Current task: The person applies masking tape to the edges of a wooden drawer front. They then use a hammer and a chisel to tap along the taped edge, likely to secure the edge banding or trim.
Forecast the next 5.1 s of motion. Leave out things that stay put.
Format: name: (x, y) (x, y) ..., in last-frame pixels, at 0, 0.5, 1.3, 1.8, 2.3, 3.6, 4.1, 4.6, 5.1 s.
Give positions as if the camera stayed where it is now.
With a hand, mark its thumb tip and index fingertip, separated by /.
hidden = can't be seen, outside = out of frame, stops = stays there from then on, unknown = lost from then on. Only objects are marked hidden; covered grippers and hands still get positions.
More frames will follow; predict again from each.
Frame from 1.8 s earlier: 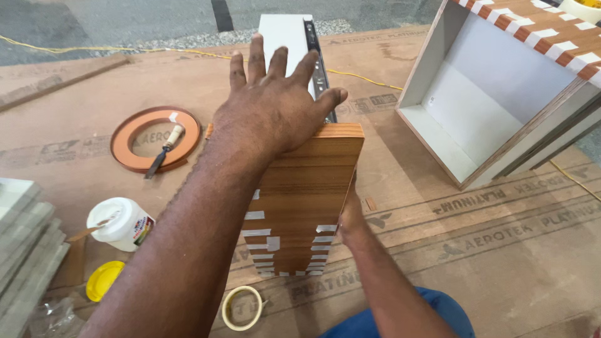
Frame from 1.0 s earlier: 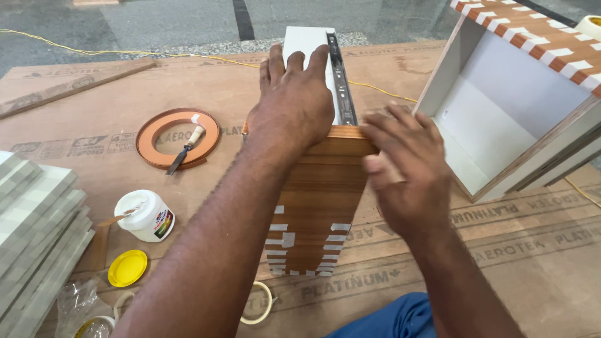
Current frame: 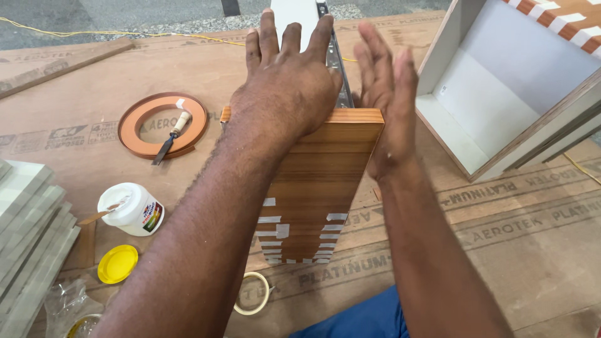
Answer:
drawer with wood-grain front and metal slide: (306, 148) (313, 149) (301, 145) (298, 147) (299, 147) (296, 146) (297, 150) (277, 162) (273, 159)
left hand: (334, 69)/(323, 15) (330, 72)/(326, 11) (285, 118)/(276, 104) (268, 129)/(254, 111) (239, 121)/(224, 114) (221, 116)/(225, 91) (261, 122)/(266, 102) (158, 167)/(164, 154) (256, 321)/(250, 300)
right hand: (411, 50)/(366, 25) (363, 174)/(343, 169) (349, 120)/(351, 100) (351, 126)/(361, 106) (362, 124)/(361, 102) (369, 116)/(368, 91) (327, 135)/(327, 88) (252, 134)/(220, 83) (278, 137)/(268, 97)

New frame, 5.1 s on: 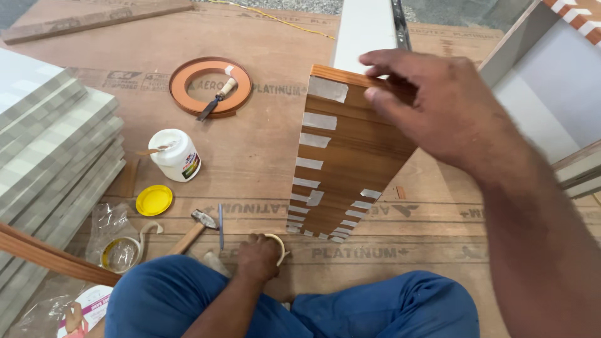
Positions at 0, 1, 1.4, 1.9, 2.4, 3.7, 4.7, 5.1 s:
cream masking tape roll with yellow core: (269, 250) (298, 149) (295, 129) (303, 142) (297, 131) (299, 137) (327, 252) (251, 132)
left hand: (273, 275)/(270, 256) (314, 137)/(327, 164) (325, 121)/(324, 124) (339, 154)/(330, 142) (318, 112)/(325, 146) (318, 116)/(325, 147) (339, 231)/(340, 259) (292, 144)/(268, 111)
right hand: (370, 96)/(367, 63) (335, 70)/(341, 86) (350, 99)/(333, 36) (345, 103)/(337, 94) (325, 57)/(333, 63) (314, 81)/(322, 86) (311, 129)/(321, 71) (336, 121)/(356, 89)

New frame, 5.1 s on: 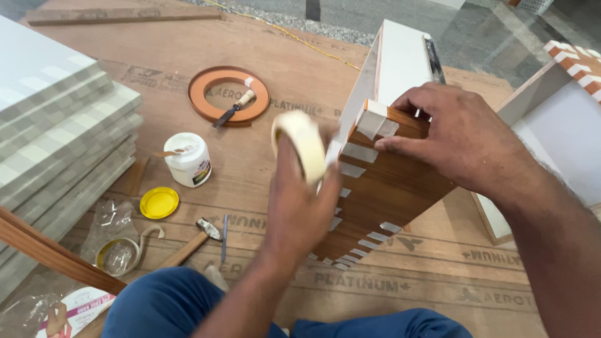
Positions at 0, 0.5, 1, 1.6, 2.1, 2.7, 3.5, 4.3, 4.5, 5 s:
drawer with wood-grain front and metal slide: (394, 146) (397, 140) (400, 142) (418, 137) (418, 137) (418, 137) (413, 137) (401, 144) (408, 144) (408, 144)
cream masking tape roll with yellow core: (300, 148) (335, 119) (316, 154) (373, 179) (375, 176) (385, 162) (385, 175) (392, 226) (418, 198) (440, 171)
left hand: (334, 165)/(311, 128) (350, 160)/(341, 117) (344, 179)/(326, 150) (392, 212)/(394, 171) (399, 166)/(395, 186) (401, 154)/(402, 178) (394, 149)/(398, 184) (411, 233)/(404, 240) (443, 225)/(444, 219) (462, 168)/(461, 205)
right hand: (379, 148)/(401, 119) (383, 140)/(400, 123) (397, 124)/(404, 119) (448, 146)/(463, 115) (430, 89)/(427, 101) (407, 103)/(404, 100) (396, 126)/(416, 118) (400, 159)/(421, 116) (456, 179)/(450, 149) (462, 94)/(456, 111)

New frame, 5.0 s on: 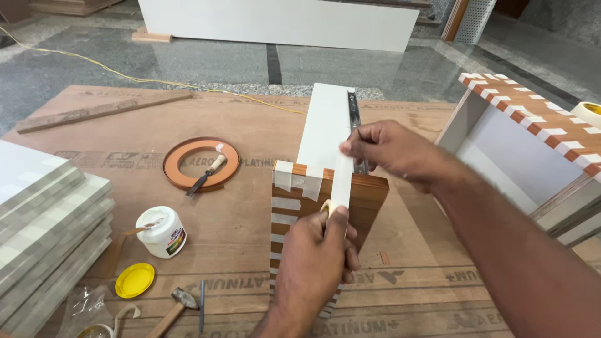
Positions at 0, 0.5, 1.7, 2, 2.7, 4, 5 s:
drawer with wood-grain front and metal slide: (327, 192) (327, 192) (322, 189) (322, 190) (320, 189) (324, 190) (317, 185)
cream masking tape roll with yellow core: (330, 216) (329, 225) (334, 233) (334, 233) (329, 237) (278, 227) (298, 242)
left hand: (344, 211)/(353, 242) (340, 213)/(348, 242) (338, 210)/(350, 240) (337, 210)/(349, 239) (330, 205)/(347, 233) (310, 236)/(295, 230) (326, 269)/(312, 236)
right hand: (337, 148)/(342, 160) (336, 167)/(341, 168) (338, 184)/(355, 174) (336, 186)/(354, 170) (332, 194)/(350, 162) (357, 202)/(365, 196) (350, 204)/(358, 187)

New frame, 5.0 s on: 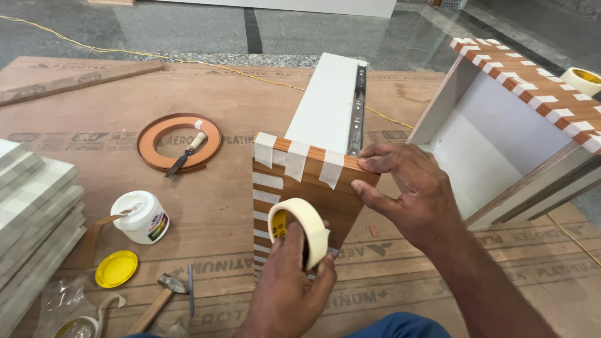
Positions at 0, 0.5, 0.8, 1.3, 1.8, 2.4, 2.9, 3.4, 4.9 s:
drawer with wood-grain front and metal slide: (317, 169) (315, 173) (315, 173) (315, 173) (317, 172) (320, 179) (315, 174) (312, 175) (283, 163)
cream masking tape roll with yellow core: (298, 232) (346, 236) (338, 226) (340, 219) (345, 220) (347, 228) (345, 229) (325, 290) (198, 104)
left hand: (330, 260)/(313, 225) (372, 268)/(378, 249) (361, 228)/(365, 248) (349, 207)/(362, 234) (353, 208)/(363, 237) (352, 209)/(363, 238) (348, 196)/(361, 232) (326, 277)/(332, 302) (239, 135)/(209, 120)
right hand: (355, 189)/(364, 169) (363, 245)/(362, 208) (387, 137)/(387, 150) (359, 146)/(371, 143) (366, 155)/(347, 177) (394, 148)/(370, 162) (347, 190)/(362, 181) (339, 213)/(362, 178) (310, 242)/(316, 239)

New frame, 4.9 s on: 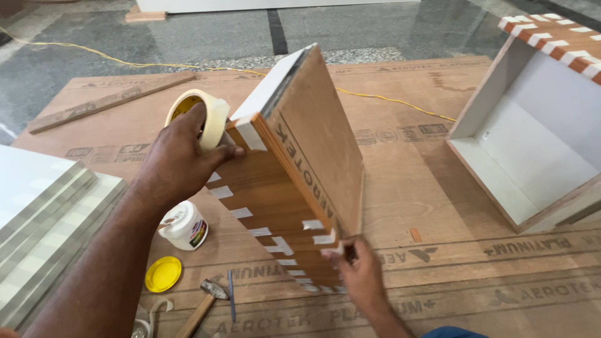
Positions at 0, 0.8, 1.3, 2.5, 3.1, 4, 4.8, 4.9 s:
drawer with wood-grain front and metal slide: (293, 174) (357, 217) (339, 213) (349, 218) (341, 224) (327, 219) (330, 206) (330, 206)
cream masking tape roll with yellow core: (197, 122) (238, 249) (230, 253) (265, 263) (267, 279) (255, 285) stops
left hand: (241, 149)/(210, 136) (266, 251)/(255, 239) (250, 251)/(245, 244) (279, 277)/(275, 252) (295, 288)/(283, 283) (271, 296)/(276, 289) (259, 272)/(268, 279) (257, 272)/(267, 279)
right hand: (328, 254)/(334, 249) (392, 277)/(407, 264) (378, 273)/(391, 253) (349, 277)/(352, 244) (315, 275)/(315, 246) (257, 269)/(262, 251) (260, 242)/(267, 238) (260, 241)/(267, 238)

